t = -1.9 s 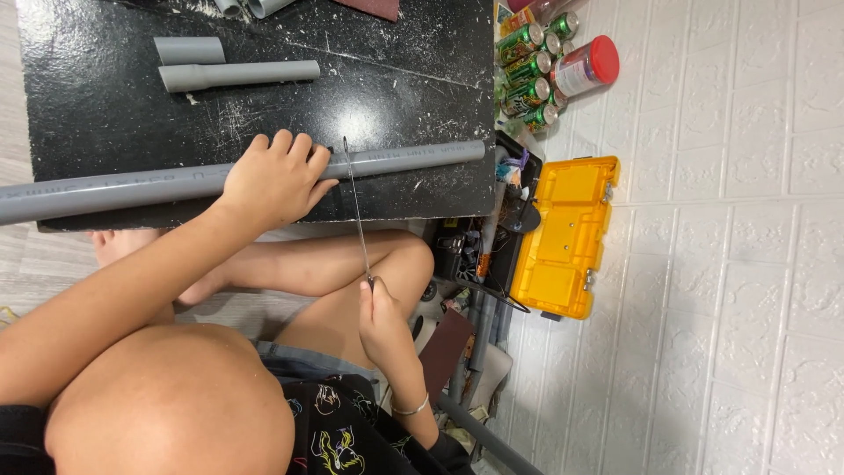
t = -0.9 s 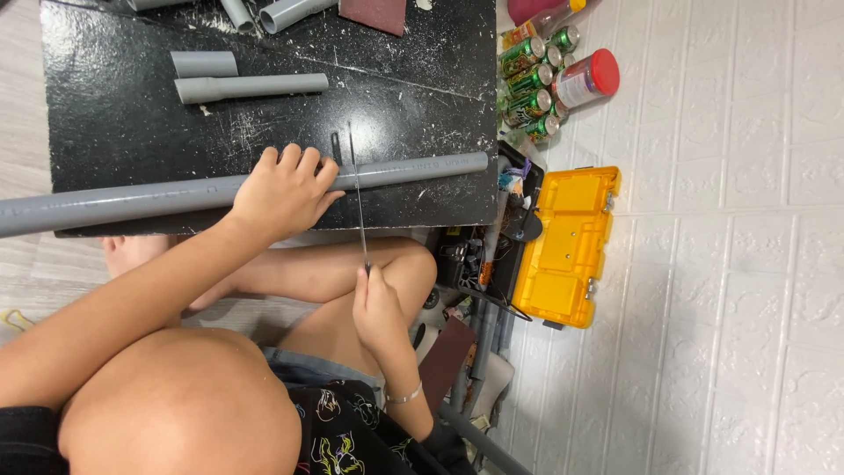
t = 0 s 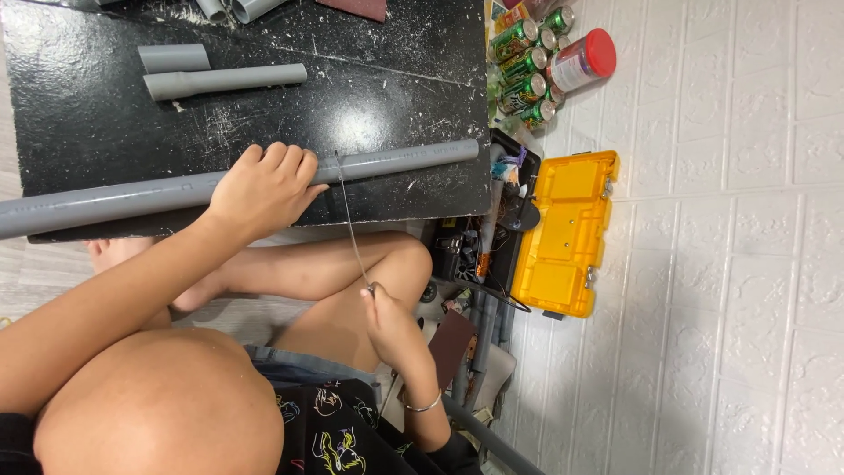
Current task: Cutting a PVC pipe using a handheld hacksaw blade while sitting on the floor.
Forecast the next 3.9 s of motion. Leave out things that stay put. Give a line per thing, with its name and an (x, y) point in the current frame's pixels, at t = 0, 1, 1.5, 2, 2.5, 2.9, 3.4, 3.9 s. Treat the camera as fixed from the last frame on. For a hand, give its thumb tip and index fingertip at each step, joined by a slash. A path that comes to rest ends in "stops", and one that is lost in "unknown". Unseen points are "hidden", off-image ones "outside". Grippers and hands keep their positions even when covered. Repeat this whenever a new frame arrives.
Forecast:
hacksaw blade with black handle: (355, 241) (346, 170) (330, 220) (353, 220) (340, 190) (350, 261) (335, 183) (345, 214)
long gray PVC pipe: (198, 189) (202, 195) (70, 185) (144, 203) (166, 212) (163, 209) (179, 208) (182, 207)
left hand: (321, 183)/(304, 154) (329, 189)/(310, 161) (292, 165)/(268, 141) (323, 188)/(303, 167) (322, 196)/(300, 167) (319, 199)/(301, 175) (318, 198)/(296, 176) (327, 213)/(307, 187)
right hand: (366, 292)/(365, 305) (349, 225)/(348, 236) (326, 282)/(314, 288) (367, 266)/(352, 277) (360, 244)/(353, 270) (365, 327)/(369, 345) (352, 244)/(356, 260) (352, 280)/(356, 296)

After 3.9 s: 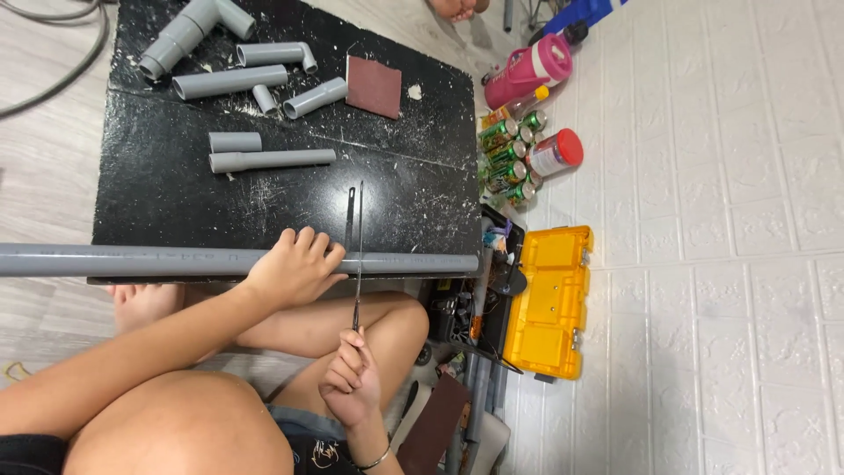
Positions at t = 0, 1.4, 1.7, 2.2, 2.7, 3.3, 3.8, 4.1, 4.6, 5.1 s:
hacksaw blade with black handle: (359, 270) (356, 237) (356, 274) (356, 268) (358, 246) (363, 299) (358, 255) (354, 311) (358, 240) (356, 315)
left hand: (343, 269)/(327, 247) (339, 256)/(325, 230) stops
right hand: (361, 331)/(365, 345) (363, 289)/(366, 300) (362, 333)/(363, 347) (364, 327)/(366, 337) (362, 302)/(363, 315) (368, 362)/(378, 373) (360, 313)/(362, 323) (352, 377)/(359, 391) (361, 293)/(365, 303) (354, 382)/(362, 398)

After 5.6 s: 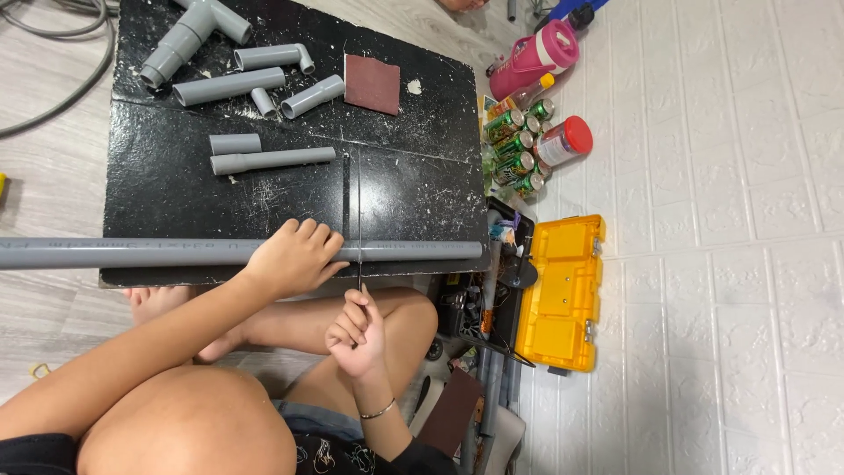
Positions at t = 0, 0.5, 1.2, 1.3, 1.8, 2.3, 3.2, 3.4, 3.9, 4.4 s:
hacksaw blade with black handle: (360, 237) (360, 231) (363, 216) (362, 213) (381, 286) (369, 232) (364, 235) (358, 213) (372, 261) (365, 233)
long gray PVC pipe: (224, 252) (229, 252) (235, 267) (233, 266) (240, 262) (236, 262) stops
left hand: (342, 264)/(328, 237) (344, 254)/(329, 231) (349, 259)/(344, 235) (348, 255)/(344, 234) (348, 252)/(342, 230) stops
right hand: (365, 290)/(367, 301) (360, 277)/(364, 281) (371, 269)/(379, 267) (371, 270)/(379, 266) (381, 347)/(382, 357) (381, 280)/(390, 282) (368, 286)/(382, 285) (364, 271)/(375, 269) (378, 308)/(372, 335) (365, 286)/(365, 296)

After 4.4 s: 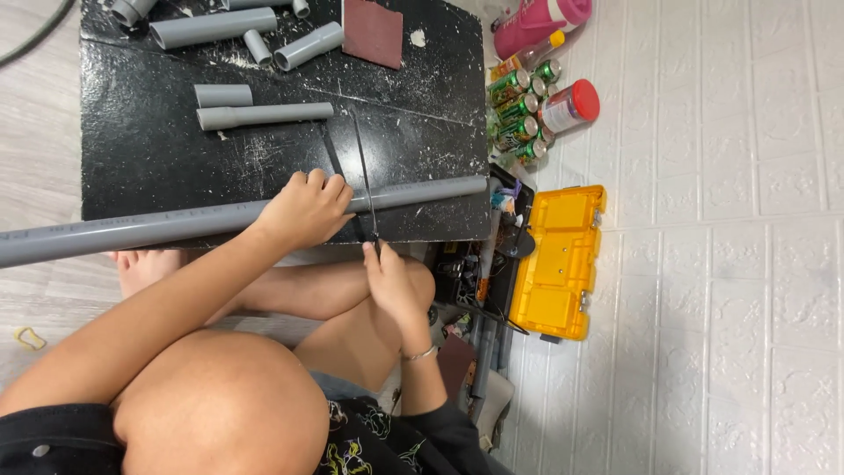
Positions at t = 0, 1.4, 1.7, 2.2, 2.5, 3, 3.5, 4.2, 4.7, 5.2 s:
hacksaw blade with black handle: (368, 193) (387, 220) (404, 208) (390, 205) (374, 205) (374, 209) (370, 202) (370, 205) (387, 242) (377, 233)
right hand: (368, 246)/(366, 257) (387, 278)/(358, 278) (396, 266)/(386, 267) (389, 270)/(381, 260) (383, 272)/(377, 262) (382, 276)/(379, 267) (381, 264)/(390, 258) (377, 262)/(387, 256) (397, 306)/(395, 319) (387, 295)/(393, 288)

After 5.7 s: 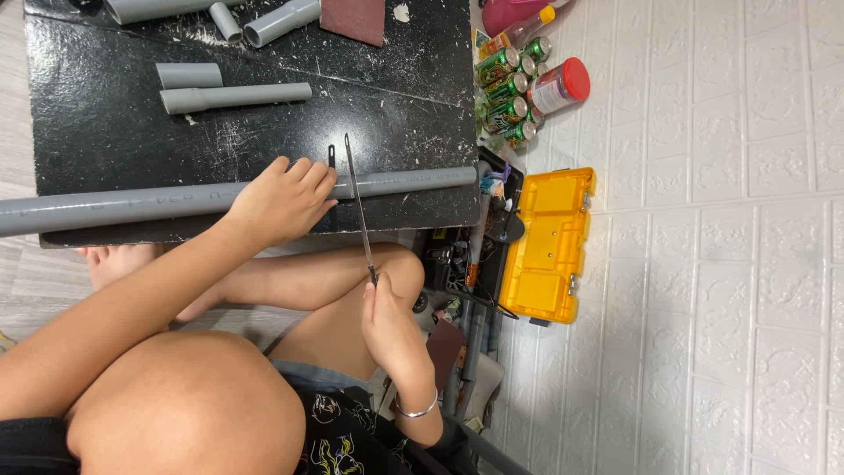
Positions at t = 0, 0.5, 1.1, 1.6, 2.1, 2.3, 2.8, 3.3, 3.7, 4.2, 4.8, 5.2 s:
hacksaw blade with black handle: (361, 222) (353, 173) (358, 205) (358, 222) (363, 216) (361, 210) (358, 187) (355, 172) (373, 193) (364, 207) (361, 209) (368, 226)
right hand: (371, 289)/(378, 282) (362, 231)/(372, 232) (359, 264)/(373, 259) (365, 274)/(359, 295) (371, 276)/(365, 280) (372, 270)/(370, 281) (372, 245)/(376, 251) (364, 230)/(362, 239) (379, 255)/(368, 266) (369, 268)/(362, 278) (372, 269)/(378, 267) (382, 278)/(382, 294)

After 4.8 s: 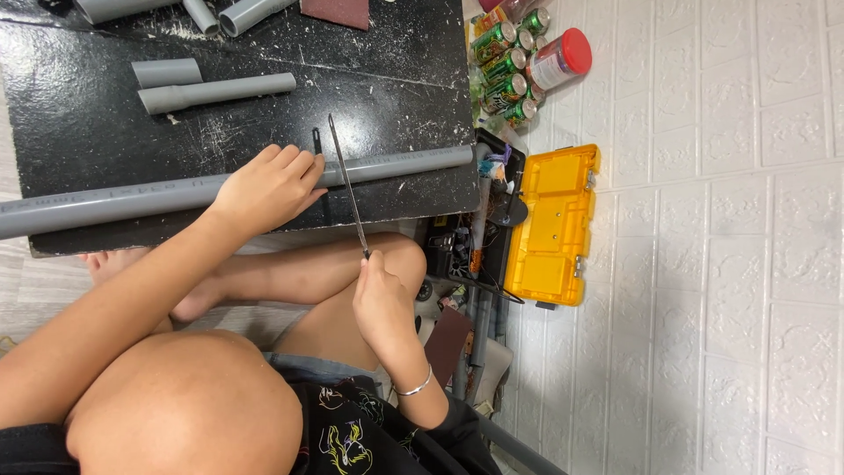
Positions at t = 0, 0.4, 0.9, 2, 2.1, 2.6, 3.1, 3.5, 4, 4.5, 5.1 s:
hacksaw blade with black handle: (352, 202) (359, 218) (358, 221) (355, 204) (355, 205) (363, 211) (350, 179) (345, 156) (349, 204) (348, 194) (351, 186)
long gray PVC pipe: (199, 191) (209, 200) (211, 203) (207, 185) (207, 186) (209, 192) (211, 191) (205, 186) stops
left hand: (320, 189)/(319, 157) (327, 197)/(330, 167) (327, 198)/(331, 174) (327, 183)/(324, 157) (327, 183)/(323, 155) (325, 190)/(325, 166) (322, 189)/(324, 166) (325, 184)/(320, 160) stops
right hand: (365, 262)/(373, 260) (375, 270)/(377, 287) (371, 275)/(371, 283) (362, 261)/(369, 260) (365, 259)/(365, 270) (380, 263)/(375, 288) (352, 231)/(355, 246) (348, 214)/(354, 220) (351, 256)/(354, 272) (349, 244)/(349, 254) (366, 245)/(368, 240)

